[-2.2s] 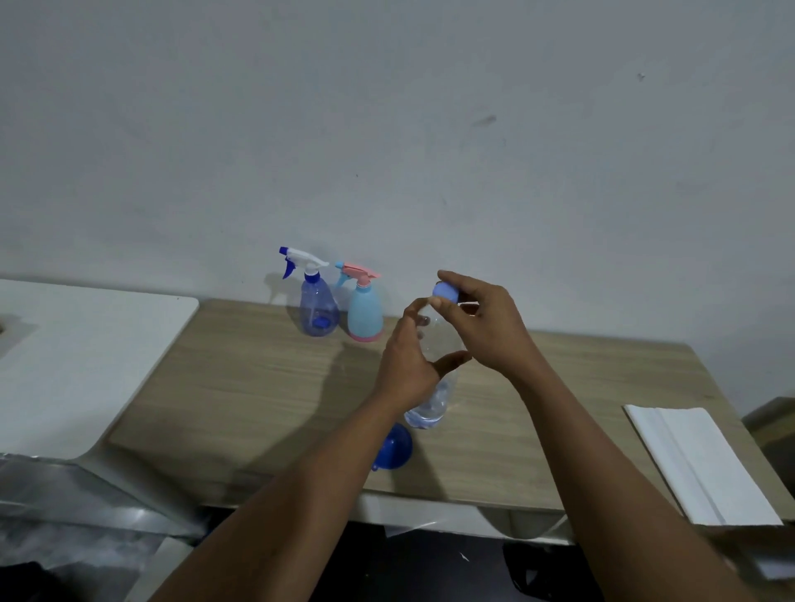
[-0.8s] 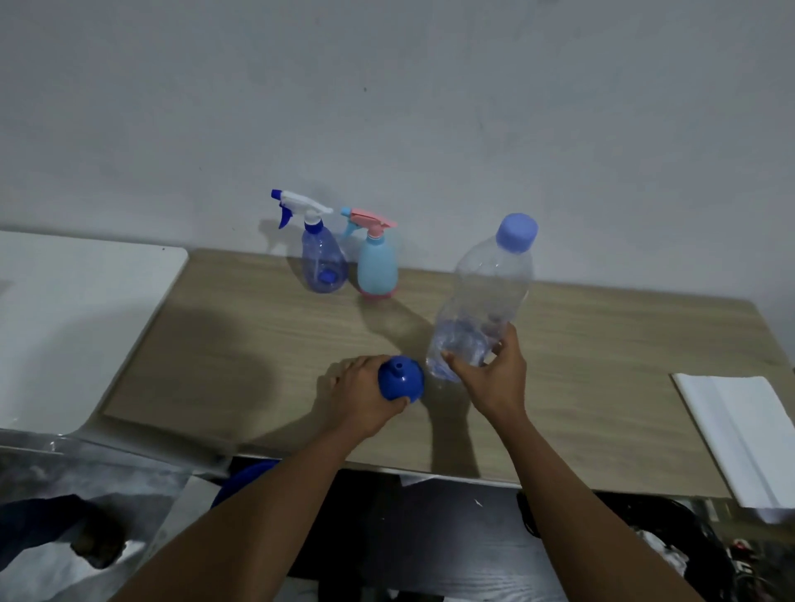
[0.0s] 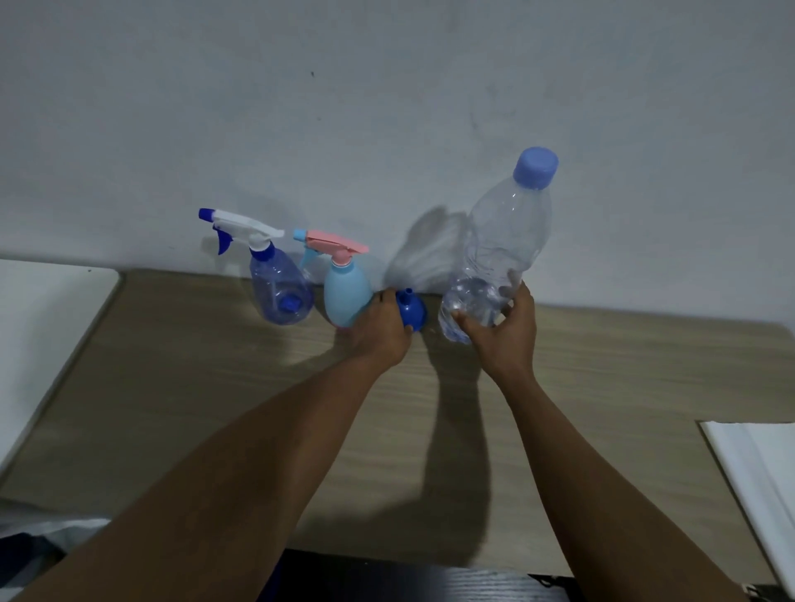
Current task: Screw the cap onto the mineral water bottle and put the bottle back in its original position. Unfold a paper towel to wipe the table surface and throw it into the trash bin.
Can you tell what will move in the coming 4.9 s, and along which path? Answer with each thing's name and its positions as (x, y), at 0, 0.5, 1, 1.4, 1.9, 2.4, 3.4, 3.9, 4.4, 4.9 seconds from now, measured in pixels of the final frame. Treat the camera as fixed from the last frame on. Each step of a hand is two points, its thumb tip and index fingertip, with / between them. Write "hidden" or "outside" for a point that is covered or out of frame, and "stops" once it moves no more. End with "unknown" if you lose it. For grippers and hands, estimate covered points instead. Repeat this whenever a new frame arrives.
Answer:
white paper towel sheet: (760, 490) (760, 490) (760, 490) (760, 490) (757, 487) (732, 481) (746, 485) outside outside outside
left hand: (410, 327)/(395, 295) (412, 339)/(394, 301) (483, 435)/(474, 391) (718, 515)/(692, 461) outside outside outside outside outside outside
right hand: (454, 312)/(498, 275) (454, 321)/(523, 280) (525, 467)/(567, 437) (778, 560)/outside outside outside outside outside outside outside

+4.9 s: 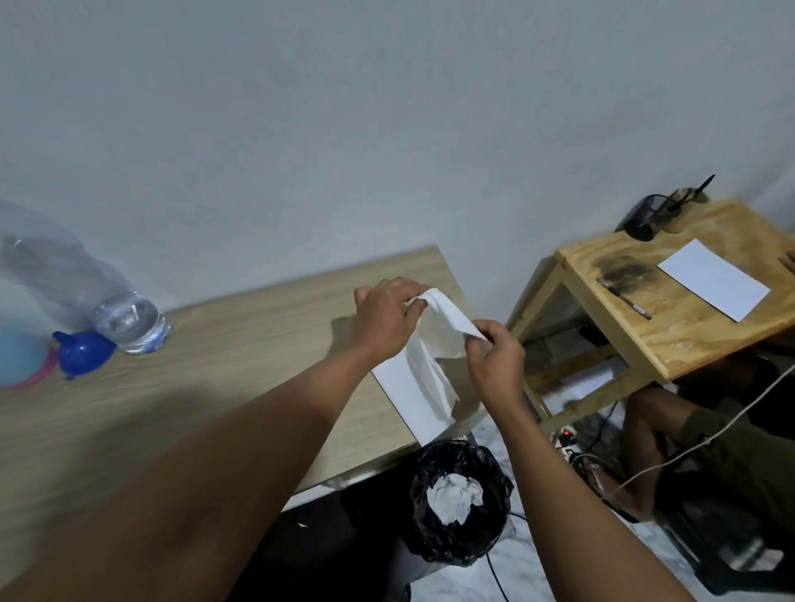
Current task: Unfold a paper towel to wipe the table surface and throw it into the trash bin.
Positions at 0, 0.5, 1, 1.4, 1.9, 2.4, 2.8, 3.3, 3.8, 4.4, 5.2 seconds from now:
white paper towel sheet: (445, 329) (388, 309) (200, 375) (12, 449) outside outside outside outside (38, 441) (179, 426) (38, 510)
left hand: (421, 295)/(433, 289) (340, 300)/(349, 291) (139, 394)/(132, 375) outside outside outside outside outside outside (132, 440)/(125, 408) outside
right hand: (471, 337)/(467, 327) (435, 316)/(425, 306) (256, 363)/(242, 351) (39, 454)/(39, 431) outside outside outside outside (16, 442)/(35, 402) (169, 423)/(186, 386) (10, 518)/(45, 467)

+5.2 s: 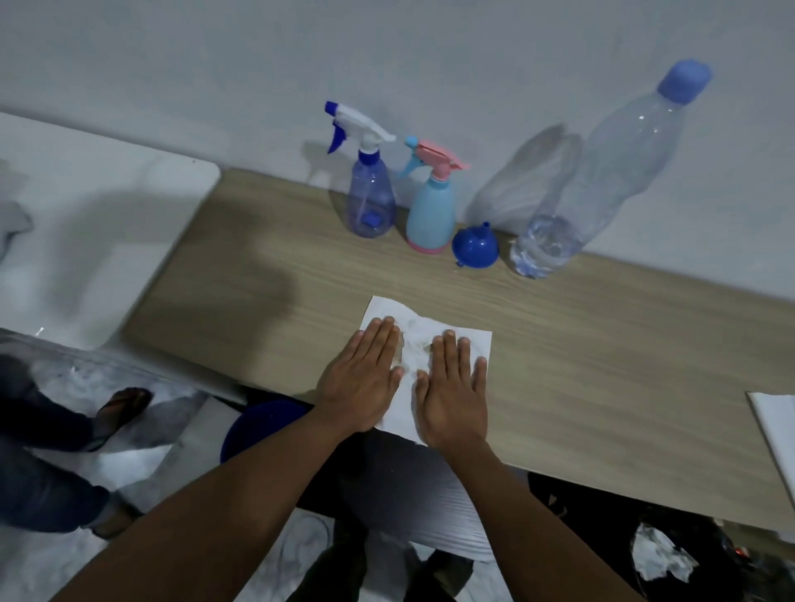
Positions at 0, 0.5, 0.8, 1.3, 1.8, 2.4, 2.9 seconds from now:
white paper towel sheet: (419, 369) (332, 340) (327, 343) (335, 364) (500, 364) outside outside
left hand: (398, 365)/(388, 327) (315, 334)/(309, 300) (304, 353)/(301, 301) (294, 345)/(303, 332) (442, 334)/(451, 335) outside/(772, 588) outside/(696, 573)
right hand: (426, 371)/(444, 340) (339, 339)/(358, 308) (355, 359)/(368, 322) (372, 364)/(369, 350) (553, 363)/(567, 369) outside outside

